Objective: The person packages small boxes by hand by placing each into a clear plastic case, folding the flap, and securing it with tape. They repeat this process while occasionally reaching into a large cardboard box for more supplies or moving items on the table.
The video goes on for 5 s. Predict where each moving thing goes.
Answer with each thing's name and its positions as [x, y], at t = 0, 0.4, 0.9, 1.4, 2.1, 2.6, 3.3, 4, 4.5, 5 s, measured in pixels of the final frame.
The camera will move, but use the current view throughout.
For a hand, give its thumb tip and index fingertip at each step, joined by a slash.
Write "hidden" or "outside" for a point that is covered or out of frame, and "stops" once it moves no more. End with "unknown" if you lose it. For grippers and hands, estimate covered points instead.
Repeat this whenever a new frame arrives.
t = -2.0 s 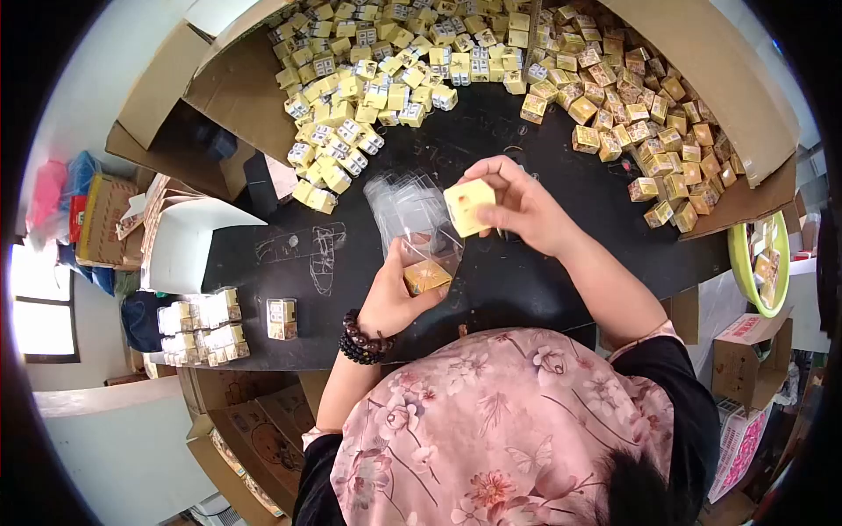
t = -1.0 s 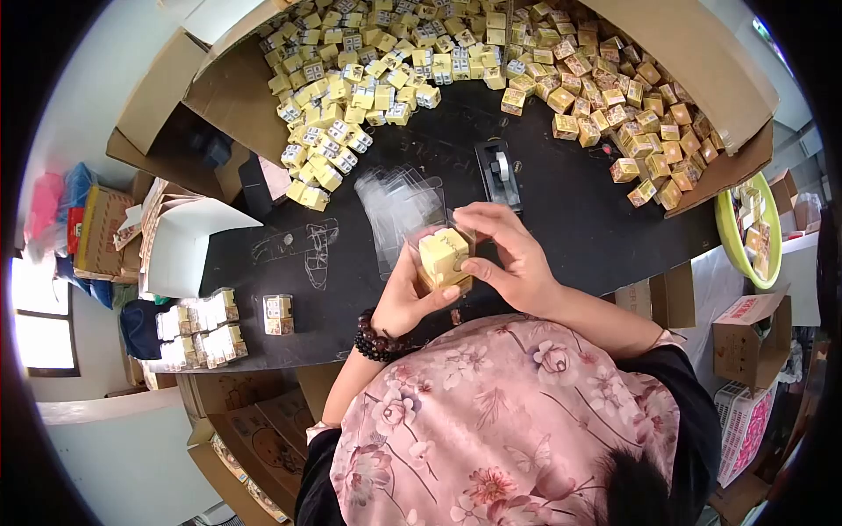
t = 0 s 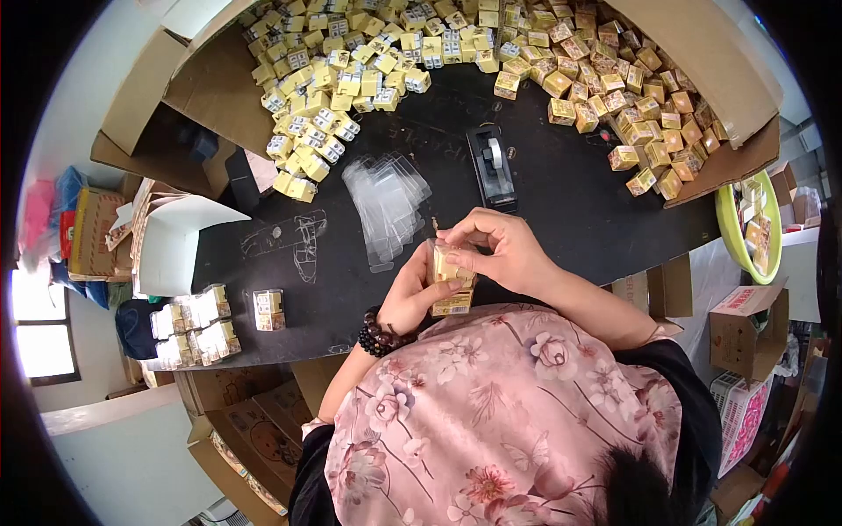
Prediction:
clear plastic case with orange box inside: [453, 280] [452, 278] [457, 284] [478, 239] [476, 236] [479, 237] [470, 228] [445, 234] [317, 277] [286, 306]
small yellow box: [454, 267] [454, 268] [461, 273] [483, 231] [480, 228] [480, 234] [472, 219] [437, 219] [314, 269] [285, 297]
left hand: [457, 282]/[455, 245] [461, 285]/[454, 245] [459, 286]/[467, 247] [491, 222]/[492, 194] [488, 225]/[486, 193] [498, 252]/[493, 204] [473, 202]/[485, 193] [407, 211]/[445, 207] [320, 274]/[284, 264] [384, 217]/[349, 209]
right hand: [451, 255]/[452, 248] [460, 249]/[456, 247] [469, 251]/[459, 250] [508, 195]/[508, 191] [518, 219]/[516, 223] [500, 241]/[508, 253] [509, 215]/[508, 219] [466, 260]/[474, 272] [427, 268]/[436, 261] [428, 254]/[434, 246]

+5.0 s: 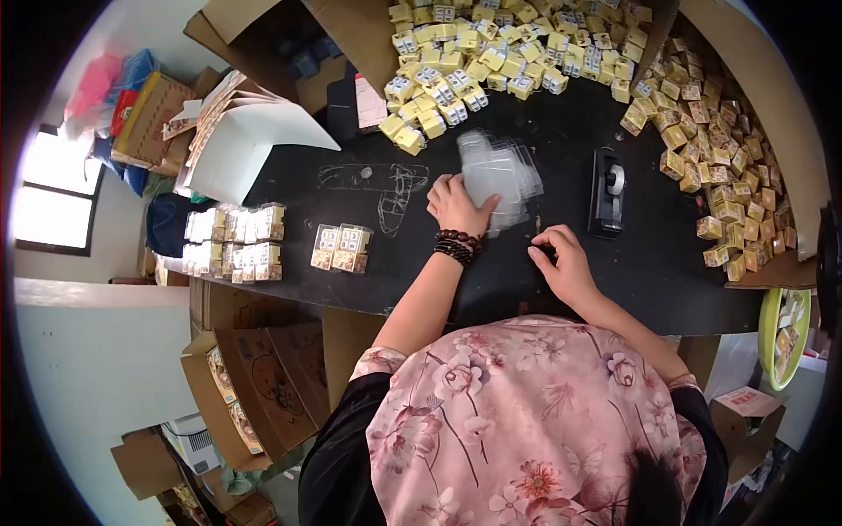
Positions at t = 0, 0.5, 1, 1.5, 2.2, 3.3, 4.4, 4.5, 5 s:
clear plastic case: [495, 181] [533, 234] [584, 288] [591, 308] [587, 241] [579, 250] [576, 283] [576, 282] [572, 273]
small orange box: [716, 256] [716, 256] [716, 256] [716, 256] [583, 270] [585, 244] [559, 264] stops
left hand: [493, 198]/[459, 177] [533, 245]/[526, 196] [575, 298]/[573, 296] [576, 312]/[581, 308] [595, 293]/[590, 234] [560, 270]/[569, 253] [572, 274]/[578, 244] [570, 272]/[574, 243] [569, 270]/[561, 235]
right hand: [534, 250]/[540, 244] [554, 245]/[548, 255] [595, 310]/[572, 300] [612, 297]/[616, 254] [602, 301]/[616, 254] [609, 267]/[617, 233] [590, 268]/[590, 249] [595, 264]/[596, 248] [584, 250]/[580, 242]

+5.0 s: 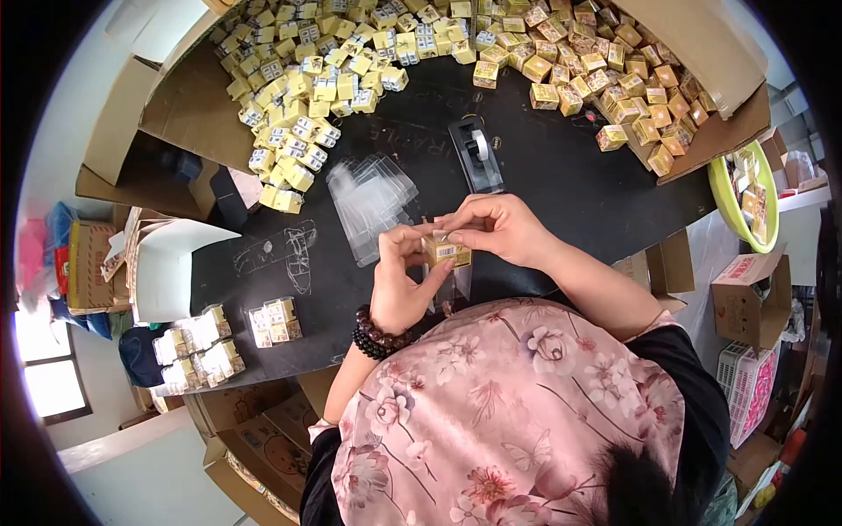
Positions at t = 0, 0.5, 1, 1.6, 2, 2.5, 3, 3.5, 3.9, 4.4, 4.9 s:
clear plastic case: [450, 266] [439, 277] [399, 313] [362, 245] [397, 236] [428, 268] [441, 269] [458, 287] [461, 286] [470, 235] [475, 234]
small orange box: [450, 250] [438, 259] [361, 326] [350, 258] [365, 253] [408, 273] [456, 296] [464, 310] [461, 310] [466, 256] [472, 251]
small yellow box: [395, 79] [395, 79] [389, 78] [385, 181] [402, 234] [427, 267] [438, 262] [454, 274] [461, 276] [473, 225] [478, 222]
left hand: [448, 264]/[418, 237] [431, 262]/[427, 242] [365, 336]/[376, 296] [375, 264]/[330, 224] [394, 267]/[369, 219] [447, 300]/[420, 229] [449, 288]/[430, 225] [439, 275]/[451, 239] [461, 284]/[461, 251] [488, 246]/[475, 189] [489, 239]/[481, 187]
right hand: [454, 237]/[445, 233] [455, 246]/[437, 244] [390, 90]/[391, 63] [388, 185]/[373, 159] [411, 252]/[408, 210] [443, 266]/[437, 261] [457, 263]/[449, 241] [458, 263]/[469, 254] [466, 256]/[457, 254] [504, 182]/[502, 178] [498, 203]/[498, 206]

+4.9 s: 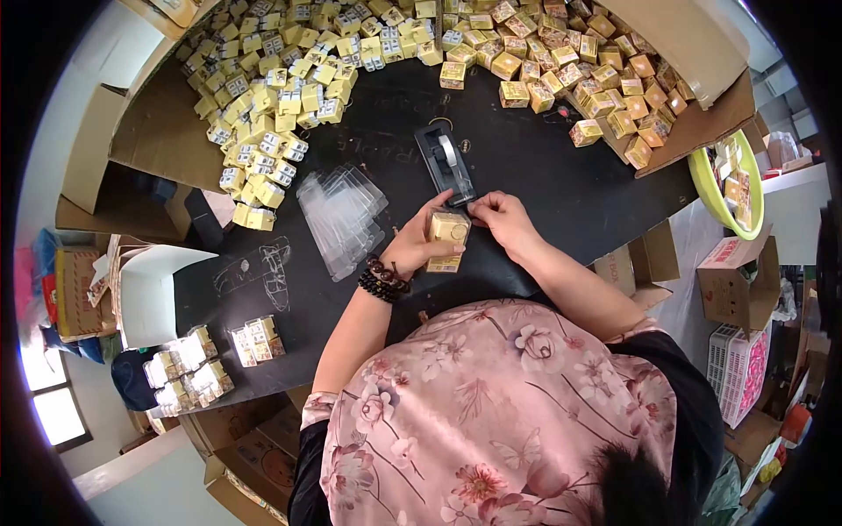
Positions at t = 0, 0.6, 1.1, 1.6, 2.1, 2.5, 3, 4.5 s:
clear plastic case: [447, 242] [434, 243] [430, 234] [433, 229] [392, 245] [356, 293] [316, 310] [316, 310]
small orange box: [445, 260] [437, 257] [431, 255] [434, 249] [407, 258] [366, 303] [318, 325] [318, 325]
small yellow box: [449, 230] [434, 242] [428, 220] [432, 214] [380, 233] [344, 285] [314, 300] [314, 300]
left hand: [460, 249]/[451, 195] [440, 261]/[422, 201] [435, 237]/[443, 197] [436, 227]/[448, 194] [380, 239]/[382, 220] [326, 293]/[327, 276] [213, 235]/[201, 224] [217, 220]/[208, 208]
right hand: [469, 209]/[469, 211] [455, 243]/[460, 258] [460, 186]/[465, 185] [469, 209]/[466, 214] [417, 264]/[429, 278] [375, 316]/[363, 284] [370, 309]/[348, 282] [385, 296]/[367, 292]

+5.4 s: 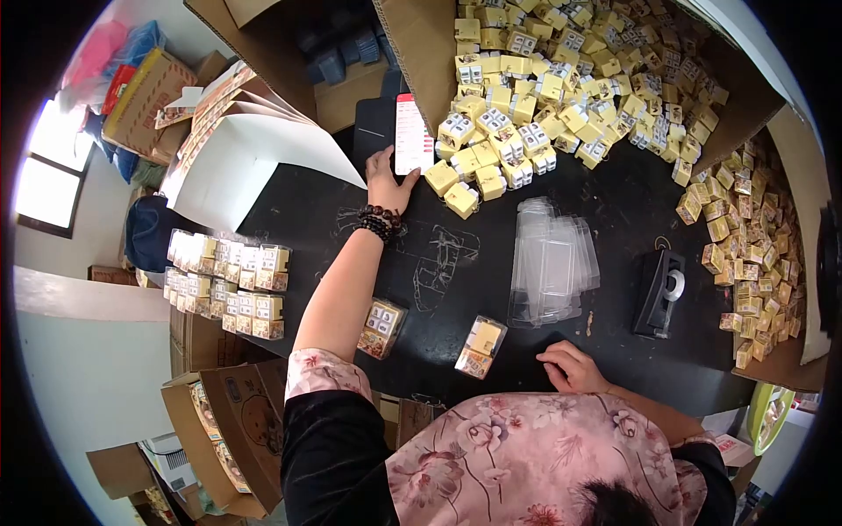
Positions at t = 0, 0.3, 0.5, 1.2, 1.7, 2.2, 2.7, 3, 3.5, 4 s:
clear plastic case with orange box inside: [380, 329] [380, 329] [380, 329] [380, 329] [380, 329] [380, 329] [378, 331] [332, 305] [222, 248] [202, 284]
small yellow box: [384, 318] [384, 318] [384, 318] [384, 318] [384, 318] [384, 318] [386, 314] [344, 284] hidden hidden
clear plastic case: [482, 346] [482, 346] [482, 346] [482, 346] [484, 341] [479, 375] [460, 357] [468, 361] [468, 377] [445, 362]
small orange box: [474, 362] [474, 362] [474, 362] [474, 362] [480, 359] [471, 397] [450, 371] [460, 375] [463, 393] [435, 378]
small yellow box: [485, 334] [485, 334] [485, 334] [485, 334] [488, 334] [482, 365] [469, 344] [475, 348] [473, 363] [452, 352]
clear case packed with two boxes: [349, 315] [349, 315] [349, 315] [349, 315] [349, 315] [349, 315] [353, 313] [304, 294] [201, 249] [182, 284]
left hand: [416, 171]/[391, 148] [373, 148]/[341, 141] [357, 137]/[337, 142] [437, 156]/[408, 125] [502, 367]/[471, 309] [483, 406]/[475, 383] [392, 351]/[338, 293] [341, 323]/[290, 274] [236, 260]/[203, 236] [447, 398]/[422, 340]
right hand: [549, 368]/[540, 359] [549, 367]/[540, 358] [549, 368]/[541, 359] [550, 372]/[543, 362] [548, 370]/[542, 362] [504, 378]/[495, 351] [464, 360]/[465, 336] [472, 364]/[469, 339] [470, 377]/[468, 350] [453, 365]/[453, 336]

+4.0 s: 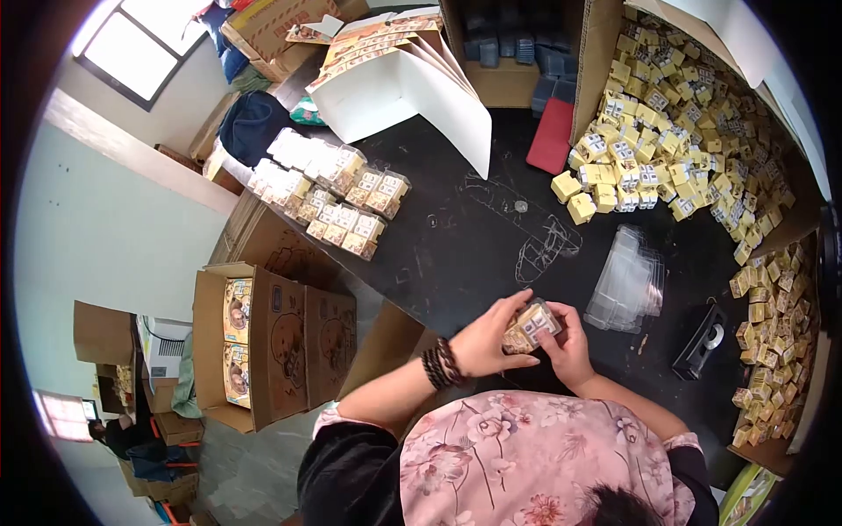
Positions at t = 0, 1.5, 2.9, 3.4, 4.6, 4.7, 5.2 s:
clear plastic case: hidden [658, 343] [692, 363] [671, 367] [681, 374] [679, 375] [677, 369]
small orange box: [743, 396] [743, 396] [710, 391] [658, 380] [684, 368] [681, 369] [680, 363]
left hand: [530, 354]/[530, 296] [652, 364]/[665, 327] [662, 412]/[684, 366] [669, 409]/[684, 347] [664, 382]/[673, 359] [664, 385]/[674, 365] [665, 380]/[672, 370]
right hand: [539, 331]/[546, 306] [661, 355]/[651, 354] [737, 401]/[734, 383] [697, 397]/[684, 380] [696, 392]/[711, 363] stops

